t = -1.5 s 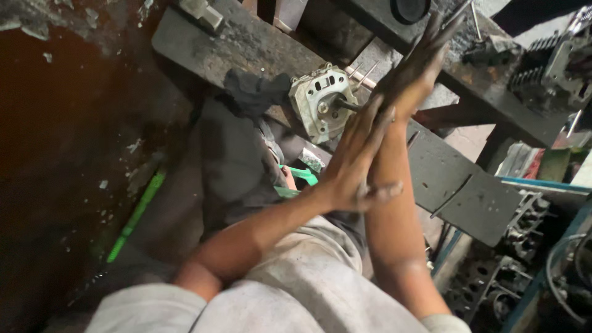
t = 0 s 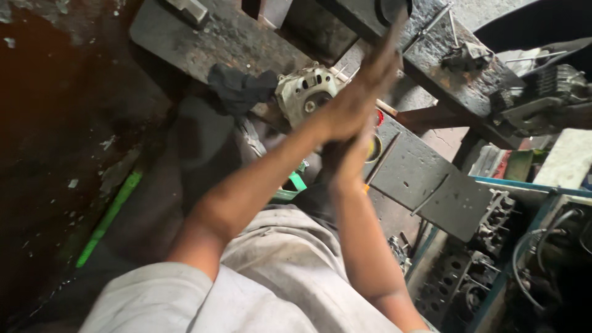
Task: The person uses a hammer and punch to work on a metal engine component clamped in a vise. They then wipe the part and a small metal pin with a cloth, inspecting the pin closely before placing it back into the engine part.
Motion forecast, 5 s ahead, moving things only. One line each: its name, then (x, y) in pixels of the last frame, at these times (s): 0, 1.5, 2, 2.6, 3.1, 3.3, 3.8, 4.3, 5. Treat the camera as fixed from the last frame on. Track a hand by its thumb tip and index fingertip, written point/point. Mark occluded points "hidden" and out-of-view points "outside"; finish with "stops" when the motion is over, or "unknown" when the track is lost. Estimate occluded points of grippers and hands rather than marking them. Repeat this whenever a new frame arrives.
left hand: (396, 58)/(396, 3) (220, 131)/(216, 120) (220, 127)/(216, 117) (221, 131)/(217, 121) (222, 130)/(219, 119) (232, 132)/(227, 122) (357, 181)/(362, 154) (363, 176)/(371, 155) (364, 172)/(367, 158)
right hand: (381, 108)/(373, 81) (367, 109)/(363, 104) (365, 120)/(379, 99) (361, 112)/(366, 109) (393, 79)/(379, 117) (391, 73)/(380, 112) (391, 68)/(382, 103) stops

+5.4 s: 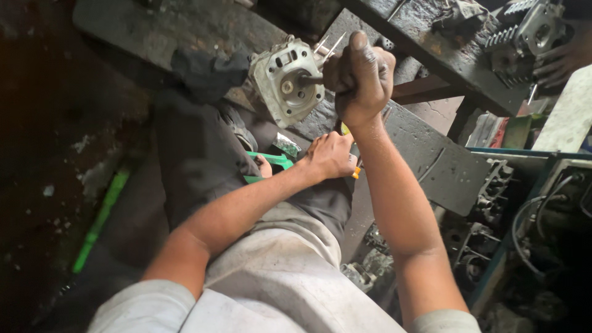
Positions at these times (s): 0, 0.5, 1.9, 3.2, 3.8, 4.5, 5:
dark valve lapping stick: (322, 80) (321, 80) (342, 89) (361, 83) (346, 86) (348, 85) (342, 85)
left hand: (350, 157)/(351, 141) (352, 156)/(343, 151) (300, 110)/(302, 72) (301, 115)/(301, 71) (278, 100)/(300, 71) (287, 106)/(302, 73) (250, 82)/(236, 52)
right hand: (364, 42)/(355, 85) (360, 38)/(348, 86) (344, 95)/(360, 92) (416, 89)/(414, 70) (347, 89)/(364, 89) (367, 86)/(372, 79) (347, 84)/(366, 88)

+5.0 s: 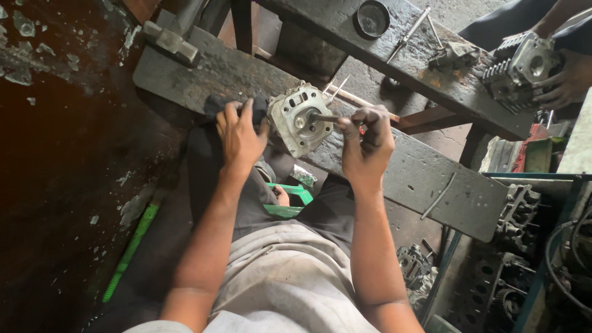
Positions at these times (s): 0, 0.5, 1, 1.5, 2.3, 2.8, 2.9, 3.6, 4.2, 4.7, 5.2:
dark valve lapping stick: (339, 119) (331, 125) (338, 128) (342, 131) (334, 120) (344, 125) (331, 119) (324, 119) (328, 122) (304, 120) (335, 138)
dark cloth rag: (235, 110) (236, 109) (246, 113) (217, 113) stops
left hand: (264, 120)/(252, 97) (258, 107)/(248, 109) (271, 119)/(252, 101) (388, 201)/(367, 124) (381, 170)/(363, 110) (395, 199)/(376, 132) (384, 164)/(358, 91) (292, 119)/(274, 96) (369, 147)/(354, 95) (364, 105)/(343, 47) (351, 67)/(344, 23)
right hand: (343, 118)/(359, 122) (373, 100)/(361, 135) (387, 98)/(358, 116) (437, 64)/(444, 40) (417, 72)/(416, 48) (426, 66)/(430, 40) (394, 98)/(387, 78) (382, 94)/(363, 120) (384, 106)/(361, 96) (352, 129)/(339, 108) (340, 141)/(326, 130)

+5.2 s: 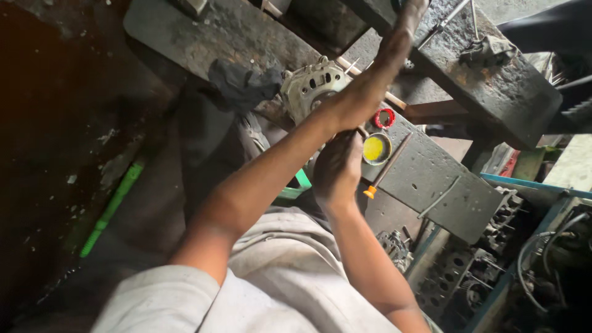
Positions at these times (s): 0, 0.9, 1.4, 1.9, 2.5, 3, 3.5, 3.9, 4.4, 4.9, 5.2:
dark valve lapping stick: (361, 130) (362, 115) (365, 117) (366, 115) (368, 115) (368, 116) (372, 117) (384, 117) (372, 115) (358, 117) (365, 120)
left hand: (413, 56)/outside (306, 98)/(299, 69) (300, 103)/(293, 82) (318, 132)/(320, 85) (326, 134)/(326, 86) (322, 127)/(317, 82) (324, 133)/(315, 83) (327, 135)/(323, 87) (270, 97)/(268, 70) (268, 84)/(259, 69) (329, 143)/(309, 106)
right hand: (361, 132)/(347, 116) (439, 115)/(409, 135) (445, 119)/(411, 138) (370, 122)/(374, 108) (378, 119)/(378, 110) (368, 116)/(383, 117) (378, 117)/(394, 119) (407, 117)/(409, 112) (374, 116)/(372, 106) (424, 103)/(396, 133) (459, 82)/(413, 97)

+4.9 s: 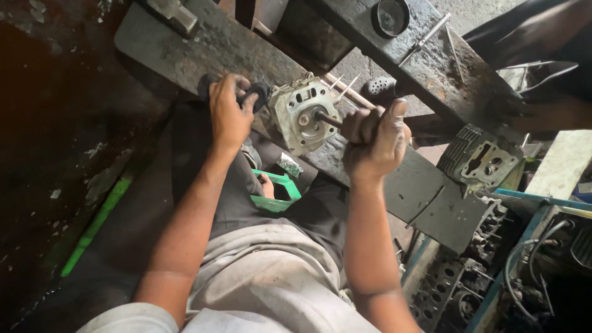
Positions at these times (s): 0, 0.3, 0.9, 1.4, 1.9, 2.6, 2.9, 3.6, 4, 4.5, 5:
dark valve lapping stick: (340, 126) (348, 128) hidden hidden (338, 124) (330, 119) (365, 146) (358, 129) (341, 121) (329, 116) (323, 118)
left hand: (256, 97)/(246, 82) (315, 151)/(294, 117) (402, 96)/(386, 32) (396, 95)/(391, 34) (272, 137)/(263, 111) (405, 131)/(391, 71) (391, 97)/(382, 43) (382, 215)/(368, 145) (255, 120)/(247, 97) (376, 168)/(362, 110) (376, 115)/(362, 60)
right hand: (400, 111)/(377, 140) (431, 90)/(391, 105) (364, 146)/(356, 115) (369, 135)/(359, 110) (401, 112)/(392, 91) (382, 103)/(373, 89) (370, 132)/(358, 109) (422, 69)/(433, 47) (418, 110)/(378, 122) (401, 117)/(359, 111) (363, 131)/(349, 104)

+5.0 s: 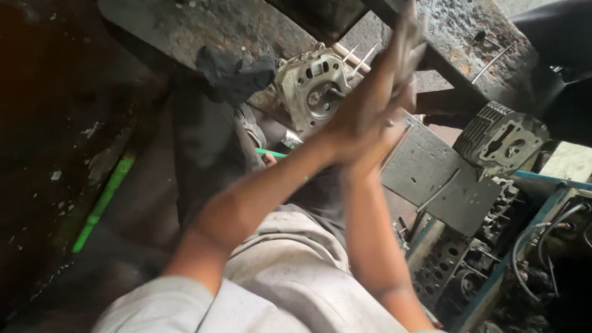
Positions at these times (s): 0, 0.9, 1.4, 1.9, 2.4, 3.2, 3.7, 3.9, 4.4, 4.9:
dark valve lapping stick: (340, 95) (370, 110) (367, 108) (358, 109) (371, 110) (367, 106) (368, 107) (366, 106) (384, 116) (375, 112)
left hand: (406, 95)/(392, 29) (363, 194)/(355, 144) (283, 146)/(269, 121) (365, 179)/(372, 147) (373, 179)/(384, 143) (374, 176)/(383, 143) (372, 176)/(380, 145) (373, 175)/(383, 143) (316, 140)/(323, 92) (317, 117)/(329, 81)
right hand: (382, 111)/(369, 81) (520, 41)/outside (460, 102)/(425, 119) (420, 92)/(380, 118) (431, 95)/(385, 117) (426, 95)/(382, 118) (429, 95)/(381, 118) (424, 97)/(378, 118) (394, 128)/(397, 116) (377, 111)/(402, 116)

